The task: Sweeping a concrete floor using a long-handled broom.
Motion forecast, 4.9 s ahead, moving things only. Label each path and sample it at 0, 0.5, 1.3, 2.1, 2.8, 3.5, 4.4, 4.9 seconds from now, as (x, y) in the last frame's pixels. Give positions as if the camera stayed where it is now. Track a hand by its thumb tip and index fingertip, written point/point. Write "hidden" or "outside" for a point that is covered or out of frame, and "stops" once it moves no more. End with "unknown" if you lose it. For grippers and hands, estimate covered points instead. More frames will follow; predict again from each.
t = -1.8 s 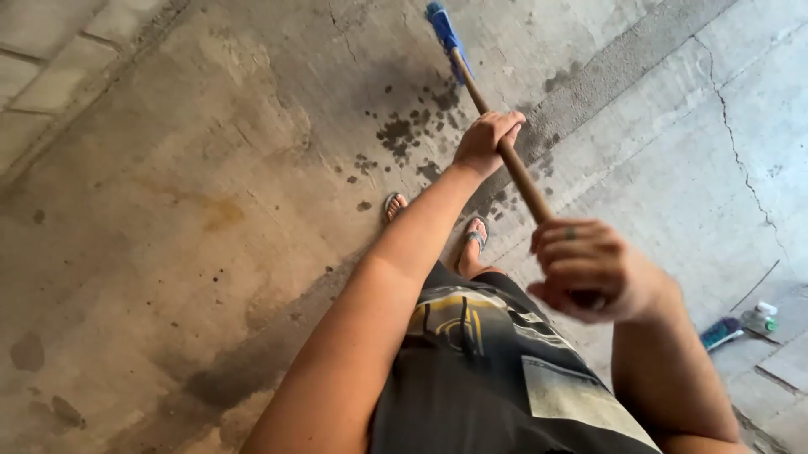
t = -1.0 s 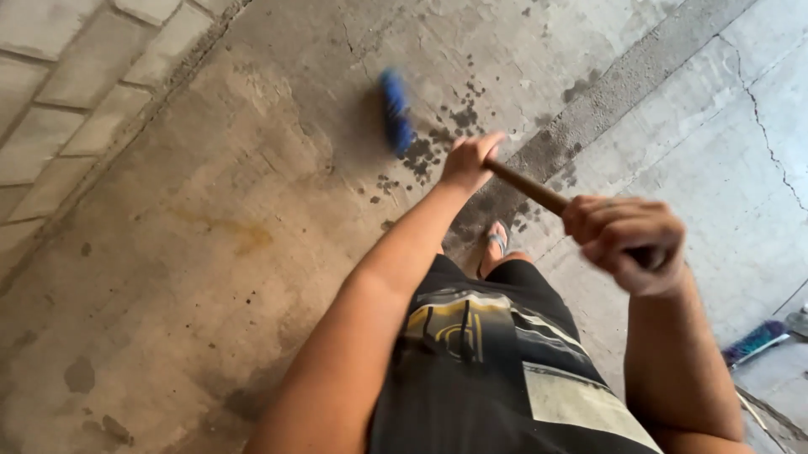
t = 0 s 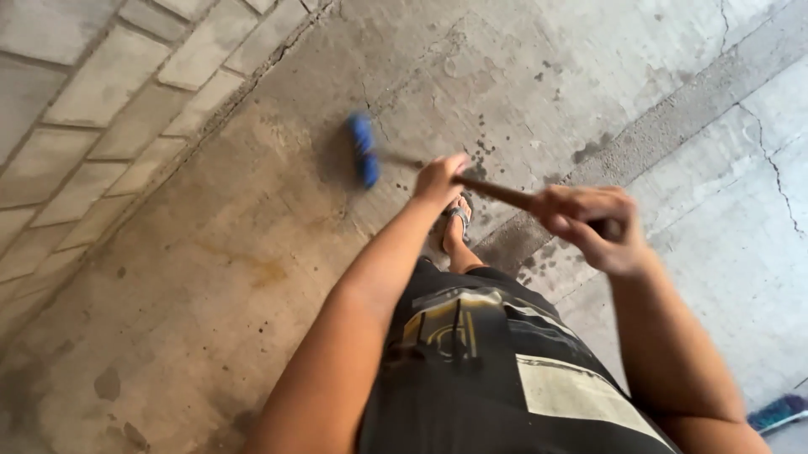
wooden-handled broom with blue head: (458, 180) (415, 162) (329, 54) (285, 70) (267, 71) (299, 96) (305, 107) (322, 121)
left hand: (466, 175)/(468, 169) (428, 152)/(443, 142) (387, 66)/(395, 66) (328, 88)/(335, 79) (309, 71)/(316, 64) (332, 91)/(338, 82) (351, 107)/(359, 90) (365, 114)/(376, 93)
right hand: (541, 220)/(567, 247) (518, 273)/(531, 283) (249, 156)/(284, 167) (256, 49)/(285, 89) (338, 21)/(382, 64) (419, 74)/(452, 106) (401, 166)/(426, 186) (428, 241)/(451, 244)

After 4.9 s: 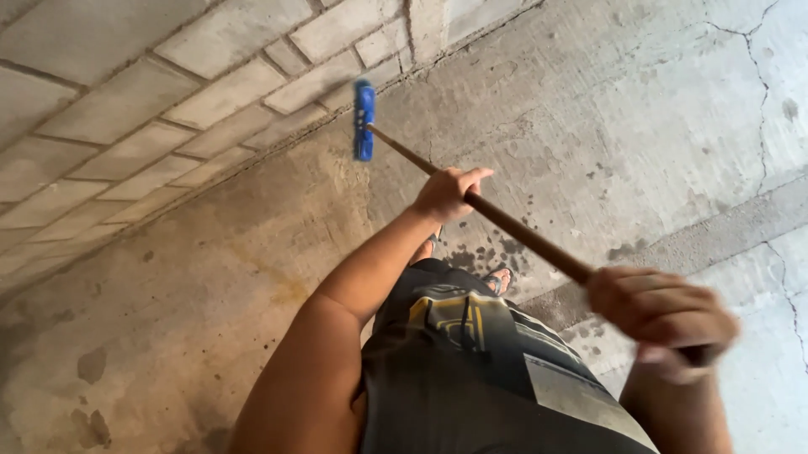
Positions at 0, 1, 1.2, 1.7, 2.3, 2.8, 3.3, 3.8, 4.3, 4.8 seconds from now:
wooden-handled broom with blue head: (470, 198) (500, 192) (517, 204) (492, 190) (488, 181) (472, 175) (462, 163) (463, 136) (442, 132) (444, 131)
left hand: (474, 187)/(490, 173) (485, 170)/(502, 169) (495, 178)/(518, 170) (480, 172)/(499, 167) (481, 170)/(499, 165) (470, 171)/(487, 168) (469, 163)/(486, 160) (473, 136)/(488, 133) (450, 133)/(463, 129) (455, 129)/(469, 126)
right hand: (641, 358)/(634, 356) (609, 350)/(617, 358) (712, 396)/(714, 408) (657, 372)/(679, 386) (646, 396)/(669, 410) (570, 328)/(581, 341) (498, 301)/(530, 318) (496, 246)/(524, 268) (470, 190)/(491, 214) (454, 260)/(497, 272)

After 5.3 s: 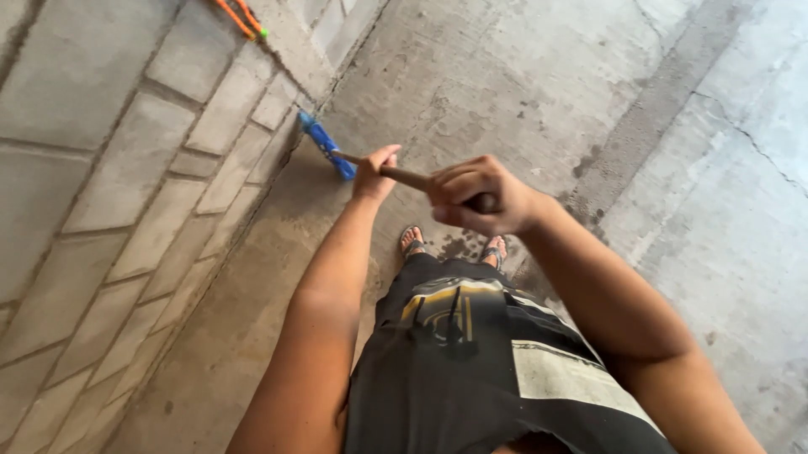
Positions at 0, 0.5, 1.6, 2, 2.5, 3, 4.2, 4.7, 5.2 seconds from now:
wooden-handled broom with blue head: (386, 170) (376, 169) (362, 175) (365, 181) (372, 172) (380, 175) (478, 187) (489, 203) (501, 184)
left hand: (390, 156)/(399, 146) (386, 150)/(396, 141) (367, 151)/(373, 137) (374, 158)/(382, 145) (381, 147)/(389, 133) (386, 151)/(397, 139) (456, 157)/(468, 141) (456, 169)/(464, 157) (470, 151)/(485, 133)
right hand: (433, 217)/(460, 226) (406, 260)/(429, 261) (391, 280)/(409, 275) (402, 308)/(444, 296) (415, 292)/(453, 287) (455, 306)/(483, 306) (681, 339)/(696, 336) outside outside

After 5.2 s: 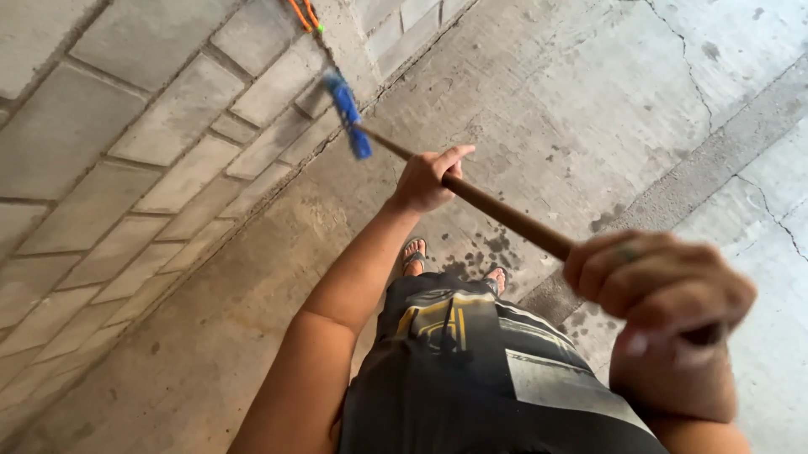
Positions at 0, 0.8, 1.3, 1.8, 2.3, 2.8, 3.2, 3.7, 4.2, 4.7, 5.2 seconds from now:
wooden-handled broom with blue head: (448, 180) (399, 153) (377, 146) (381, 132) (360, 175) (369, 133) (401, 122) (438, 86) (411, 153) (456, 102) (412, 200)
left hand: (455, 162)/(472, 148) (418, 160)/(427, 156) (399, 158)/(410, 155) (405, 147)/(415, 144) (377, 194)/(386, 196) (387, 157)/(393, 150) (419, 149)/(423, 151) (457, 107)/(462, 104) (411, 187)/(418, 185) (471, 122)/(477, 123) (404, 222)/(411, 214)
right hand: (657, 348)/(623, 350) (416, 183)/(432, 206) (373, 162)/(391, 189) (405, 125)/(414, 158) (414, 137)/(423, 165) (408, 105)/(415, 133) (453, 99)/(466, 128) (442, 121)/(452, 146) (484, 102)/(488, 140) (431, 153)/(442, 172) (493, 174)/(503, 202)

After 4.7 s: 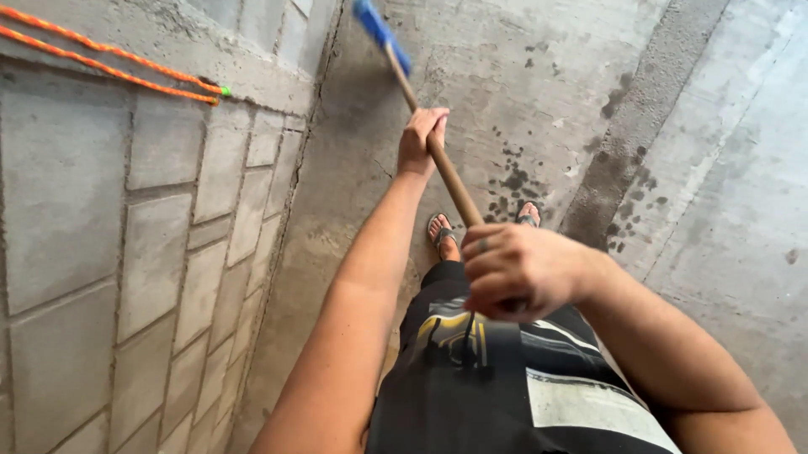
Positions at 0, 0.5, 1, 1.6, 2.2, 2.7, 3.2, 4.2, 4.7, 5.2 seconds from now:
wooden-handled broom with blue head: (431, 141) (432, 246) (611, 178) (607, 252) outside (794, 125) outside outside outside outside
left hand: (444, 117)/(450, 114) (424, 239)/(425, 226) (564, 148)/(567, 144) (535, 253)/(535, 236) (701, 82)/(700, 76) (667, 151)/(670, 131) outside outside outside outside
right hand: (473, 314)/(488, 306) (538, 256)/(561, 271) (793, 333)/(801, 330) outside outside outside outside outside outside outside

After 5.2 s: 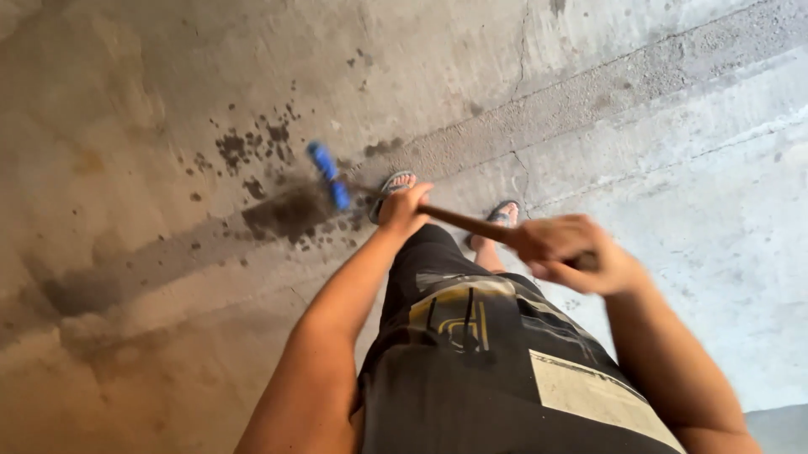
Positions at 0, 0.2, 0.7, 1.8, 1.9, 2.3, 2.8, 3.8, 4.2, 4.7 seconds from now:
wooden-handled broom with blue head: (423, 208) (419, 245) (573, 207) (468, 316) (428, 330) (412, 339) (437, 394) (602, 413) (596, 366) (802, 335)
left hand: (424, 205)/(431, 189) (413, 246)/(416, 229) (561, 174)/(576, 168) (477, 265)/(492, 258) (443, 296)/(447, 277) (428, 311)/(434, 299) (451, 329)/(469, 319) (567, 339)/(578, 332) (556, 329)/(561, 313) (722, 271)/(745, 263)
right hand: (520, 272)/(547, 284) (505, 274)/(531, 284) outside outside outside outside outside outside outside outside

